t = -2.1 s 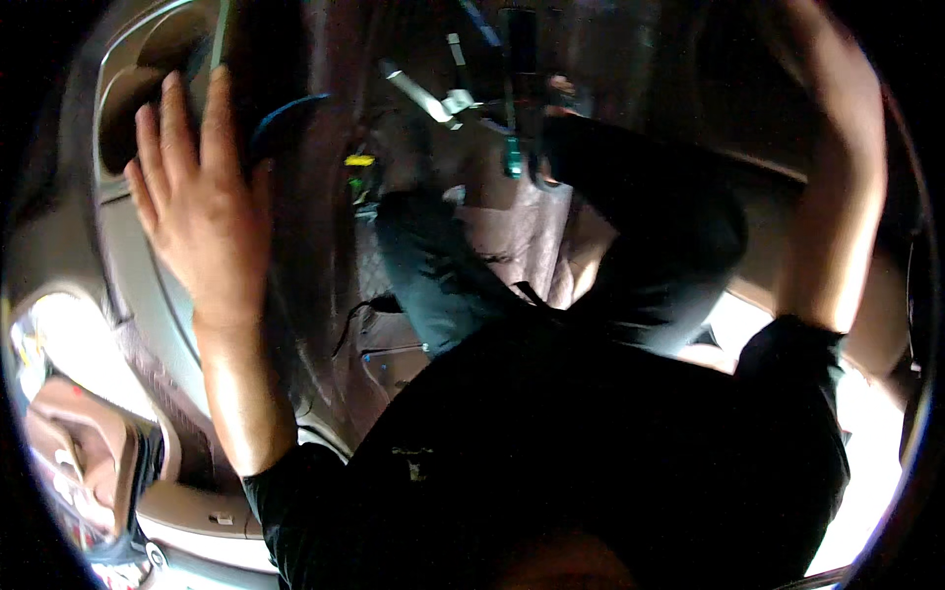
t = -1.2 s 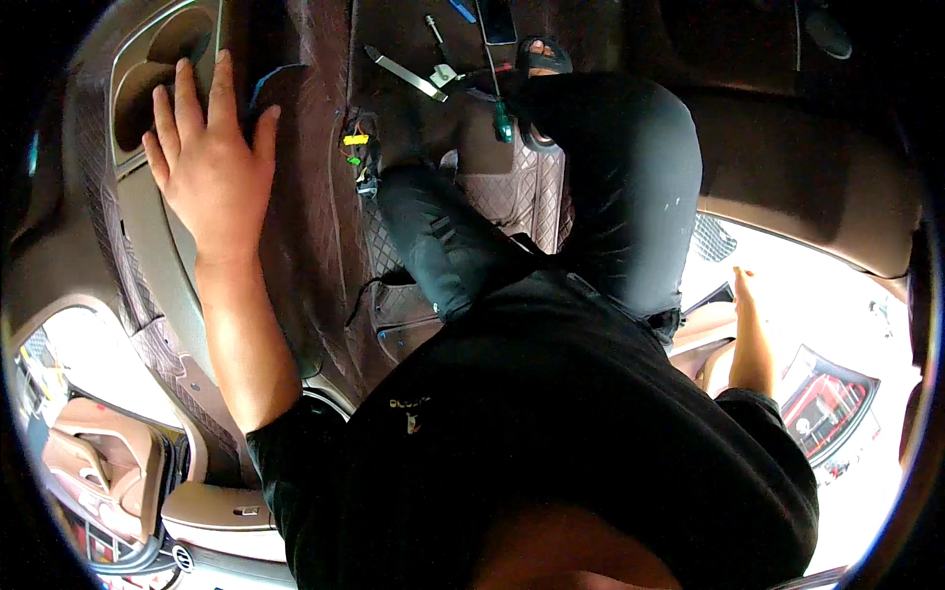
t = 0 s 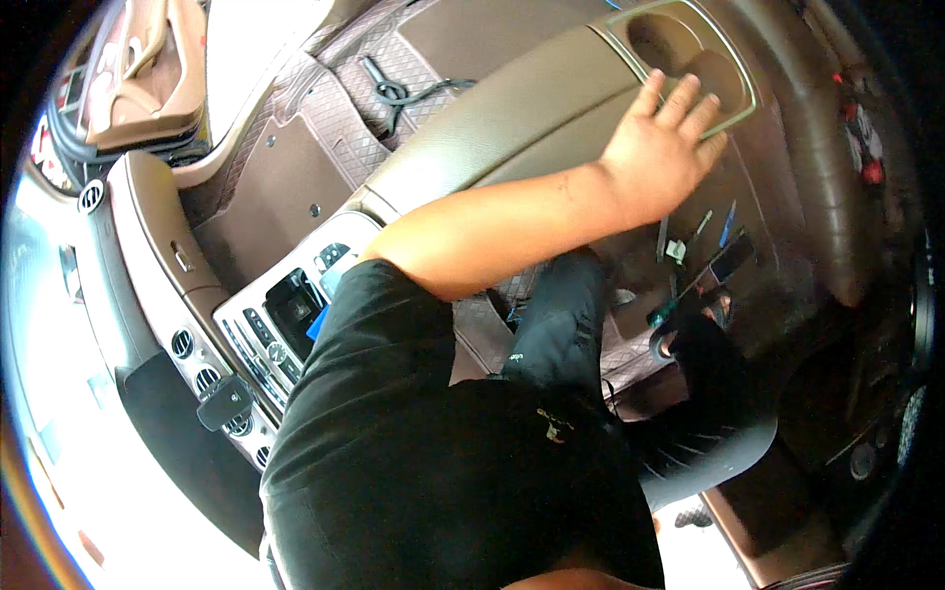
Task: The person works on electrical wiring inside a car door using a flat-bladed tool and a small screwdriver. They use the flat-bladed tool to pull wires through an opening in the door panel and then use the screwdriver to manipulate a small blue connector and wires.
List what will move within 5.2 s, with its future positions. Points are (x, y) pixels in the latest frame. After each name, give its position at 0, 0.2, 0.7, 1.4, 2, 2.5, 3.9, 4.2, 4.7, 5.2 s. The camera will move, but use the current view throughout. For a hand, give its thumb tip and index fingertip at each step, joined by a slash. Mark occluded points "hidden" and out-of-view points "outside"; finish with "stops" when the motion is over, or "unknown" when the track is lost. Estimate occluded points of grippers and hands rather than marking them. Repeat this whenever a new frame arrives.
flat metal pry tool: (661, 239) (661, 239) (661, 239) (661, 239) (661, 239) (661, 239) (661, 239) (661, 239) (661, 239) (664, 207)
left hand: (692, 177)/(722, 136) (690, 171)/(715, 136) (698, 169)/(722, 137) (715, 299)/(746, 273) (717, 262)/(739, 243) (684, 279)/(734, 233) (680, 192)/(700, 179) (671, 193)/(685, 174) (697, 182)/(714, 180) (667, 163)/(689, 159)
right hand: (704, 471)/(701, 469) (708, 458)/(705, 455) (716, 456)/(713, 453) (783, 433)/(795, 428) (732, 264)/(735, 235) (712, 355)/(719, 346) unknown

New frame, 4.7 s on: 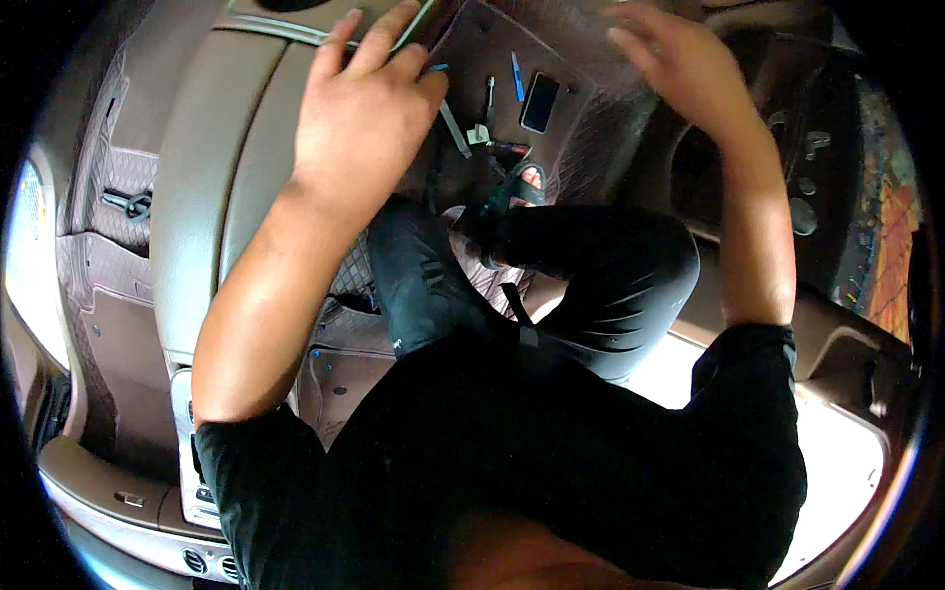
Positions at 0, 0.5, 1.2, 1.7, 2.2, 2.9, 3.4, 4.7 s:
flat metal pry tool: (452, 127) (437, 110) (378, 73) (380, 87) (383, 100) (367, 121) (364, 140) (390, 152)
left hand: (426, 95)/(447, 77) (382, 98)/(408, 74) (386, 77)/(421, 28) (408, 109)/(411, 88) (365, 139)/(362, 109) (399, 130)/(398, 96) (397, 146)/(396, 107) (402, 100)/(398, 107)
right hand: (623, 33)/(613, 10) (442, 139)/(440, 118) (392, 91)/(387, 80) (412, 84)/(406, 77) (419, 114)/(409, 112) (410, 122)/(404, 120) (410, 133)/(417, 130) (434, 155)/(425, 139)

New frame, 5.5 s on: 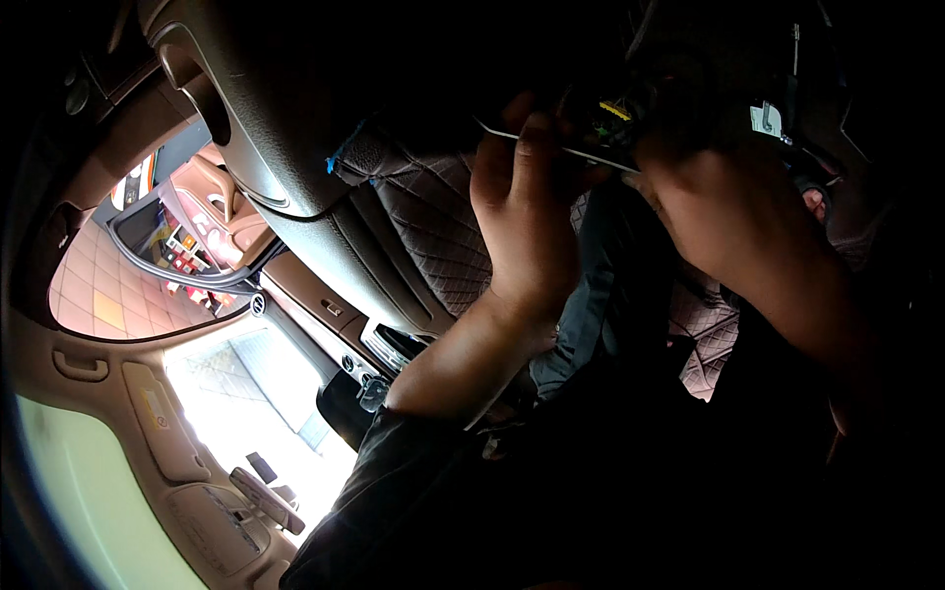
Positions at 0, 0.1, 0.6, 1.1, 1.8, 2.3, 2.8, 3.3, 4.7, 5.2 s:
flat metal pry tool: (564, 149) (563, 152) (536, 168) (527, 184) (582, 218) (569, 136) (569, 133) (567, 135) (531, 238) hidden
left hand: (514, 120)/(538, 102) (517, 123)/(532, 102) (544, 153)/(540, 134) (509, 126)/(523, 122) (496, 138)/(504, 92) (526, 138)/(513, 88) (525, 139)/(511, 87) (530, 134)/(516, 89) (493, 115)/(523, 135) (504, 143)/(534, 140)
right hand: (649, 180)/(667, 166) (644, 179)/(660, 162) (594, 254)/(602, 234) (531, 224)/(549, 212) (623, 276)/(640, 287) (647, 183)/(655, 163) (662, 171)/(665, 149) (648, 177)/(662, 164) (519, 222)/(521, 279) (502, 241)/(507, 211)

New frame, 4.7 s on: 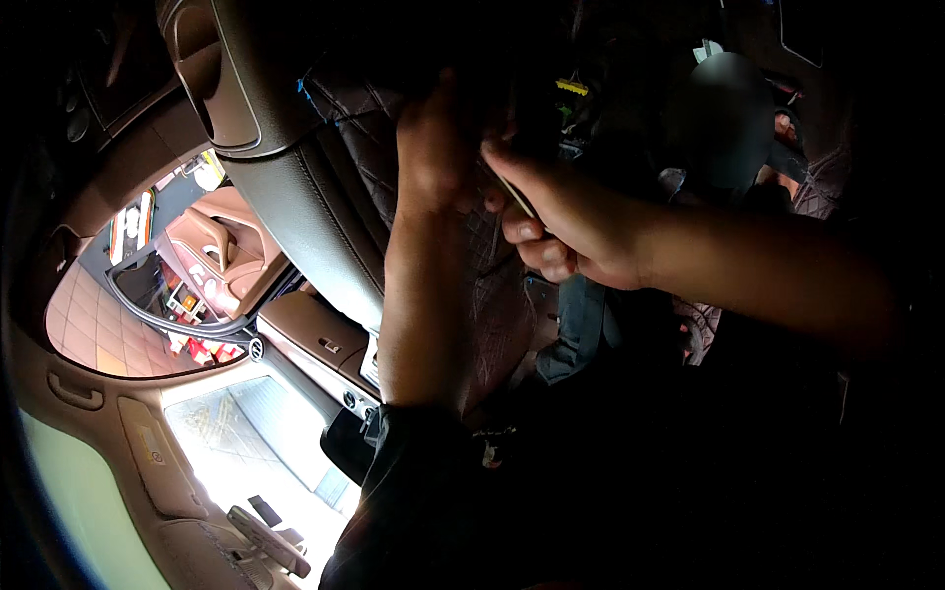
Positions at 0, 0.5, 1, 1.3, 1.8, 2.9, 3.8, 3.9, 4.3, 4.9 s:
flat metal pry tool: (505, 180) hidden hidden hidden (505, 113) (487, 90) (467, 103) (447, 96) (464, 103) (486, 113)
left hand: (452, 76)/(483, 91) (464, 95)/(494, 95) (460, 69)/(493, 64) (468, 103)/(492, 101) (516, 77)/(518, 76) (406, 134)/(400, 94) (474, 75)/(491, 71) (482, 75)/(497, 69) (452, 63)/(476, 64) (516, 96)/(521, 80)
right hand: (487, 155)/(500, 220) (478, 196)/(481, 171) (496, 118)/(522, 161) (501, 157)/(512, 202) (557, 127)/(554, 143) (557, 101)/(578, 91) (532, 117)/(565, 121) (524, 127)/(551, 131) (500, 131)/(506, 132) (551, 150)/(573, 147)

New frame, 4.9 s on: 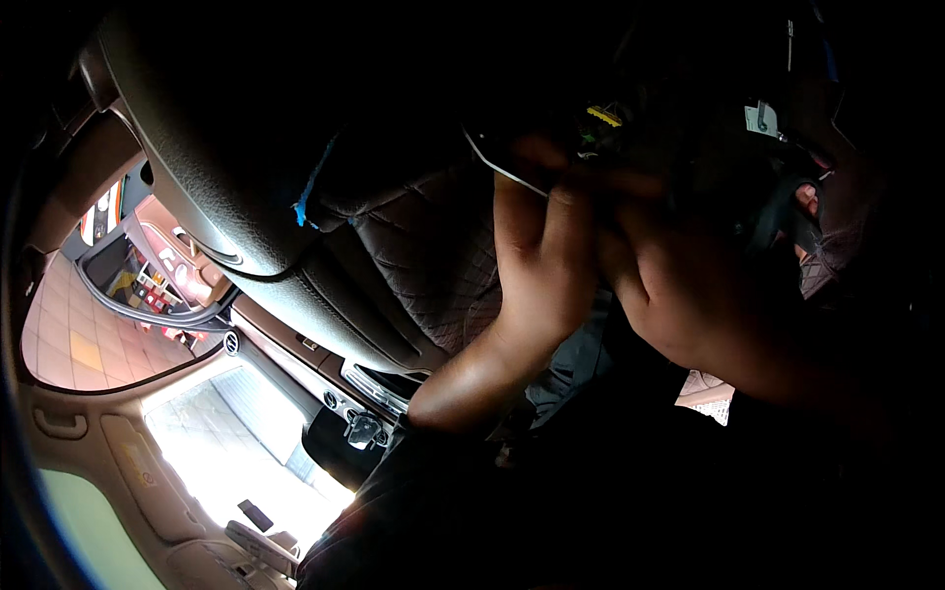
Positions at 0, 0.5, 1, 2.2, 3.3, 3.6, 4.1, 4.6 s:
flat metal pry tool: (529, 183) (502, 177) (483, 158) (519, 180) (527, 232) (559, 60) (533, 151) (516, 144)
left hand: (576, 181)/(583, 153) (551, 171)/(566, 154) (527, 158)/(545, 145) (554, 182)/(548, 162) (566, 223)/(563, 178) (616, 230)/(528, 130) (457, 287)/(407, 196) (473, 301)/(407, 217)
right hand: (598, 246)/(618, 234) (570, 258)/(584, 244) (545, 240)/(557, 221) (576, 243)/(589, 235) (582, 277)/(584, 268) (667, 188)/(668, 161) (615, 178)/(658, 161) (605, 166)/(665, 130)

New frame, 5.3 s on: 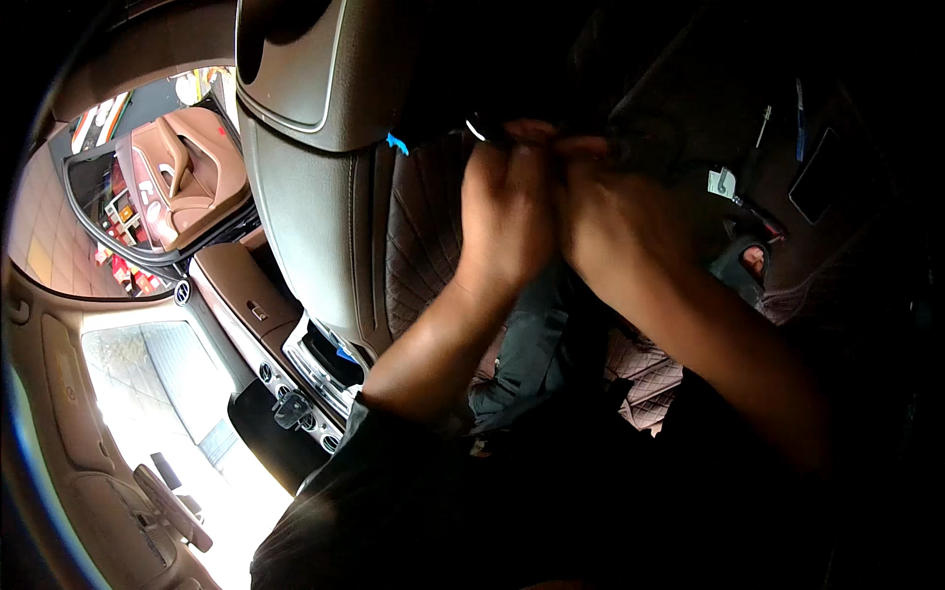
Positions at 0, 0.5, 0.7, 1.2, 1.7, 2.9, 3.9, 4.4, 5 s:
flat metal pry tool: (487, 137) (483, 122) (511, 167) (539, 160) (539, 138) (452, 138) (487, 145) (455, 130) (477, 135)
left hand: (532, 142)/(554, 138) (515, 125)/(532, 119) (541, 193)/(555, 182) (559, 147)/(572, 132) (532, 115)/(544, 98) (485, 135)/(515, 120) (508, 136)/(524, 120) (494, 152)/(519, 139) (507, 143)/(523, 124)
right hand: (567, 199)/(584, 188) (531, 188)/(542, 178) (548, 235)/(555, 218) (628, 218)/(641, 219) (640, 164)/(695, 188) (505, 226)/(524, 270) (547, 220)/(547, 250) (525, 224)/(539, 288) (538, 211)/(560, 277)

